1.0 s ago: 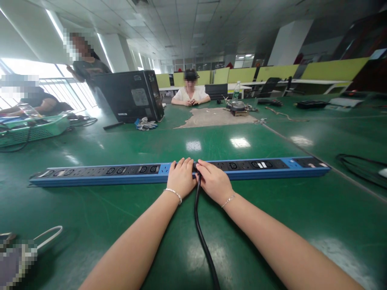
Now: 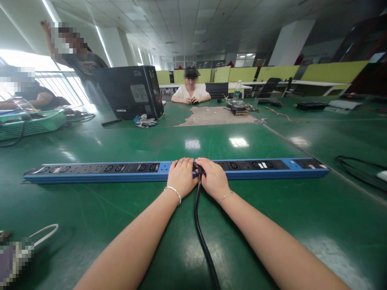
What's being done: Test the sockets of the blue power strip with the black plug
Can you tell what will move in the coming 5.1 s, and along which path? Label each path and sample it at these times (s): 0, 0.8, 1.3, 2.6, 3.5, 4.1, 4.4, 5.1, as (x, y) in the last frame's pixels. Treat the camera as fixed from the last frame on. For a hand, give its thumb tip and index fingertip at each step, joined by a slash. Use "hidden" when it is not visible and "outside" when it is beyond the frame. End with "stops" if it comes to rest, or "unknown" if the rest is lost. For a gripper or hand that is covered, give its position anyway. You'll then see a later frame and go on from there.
black plug with cord: (199, 169) (199, 167) (223, 153) (249, 163) stops
left hand: (196, 172)/(195, 161) (197, 172)/(195, 161) (203, 176)/(194, 160) (203, 175)/(194, 160) stops
right hand: (201, 168)/(195, 163) (200, 168)/(195, 162) (221, 155)/(223, 148) (246, 164)/(243, 157) (245, 165)/(240, 156) (244, 164)/(240, 154) (243, 160)/(242, 153) (243, 162)/(243, 154)

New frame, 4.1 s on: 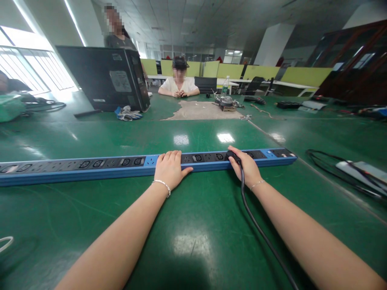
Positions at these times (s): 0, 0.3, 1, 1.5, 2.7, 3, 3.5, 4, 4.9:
black plug with cord: (233, 155) (234, 155) (234, 155) (234, 155) (235, 153) (272, 147) (265, 150) stops
right hand: (231, 158)/(228, 149) (230, 155)/(229, 147) (231, 156)/(231, 148) (231, 155)/(230, 148) (235, 150)/(233, 147) (272, 146)/(269, 144) (266, 149)/(265, 148) (265, 149)/(263, 151) (261, 154)/(261, 150)

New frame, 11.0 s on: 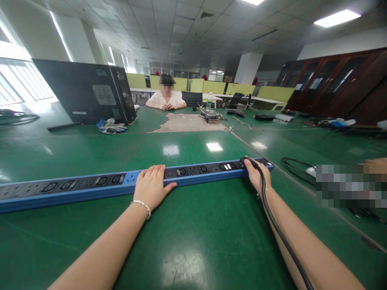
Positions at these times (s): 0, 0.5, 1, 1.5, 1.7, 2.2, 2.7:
black plug with cord: (246, 160) (243, 160) (244, 162) (244, 162) (244, 163) (227, 162) (216, 163)
right hand: (246, 160)/(244, 159) (243, 161)/(242, 159) (242, 164)/(243, 160) (242, 164)/(242, 161) (242, 163)/(241, 161) (230, 161)/(227, 162) (217, 163)/(215, 163)

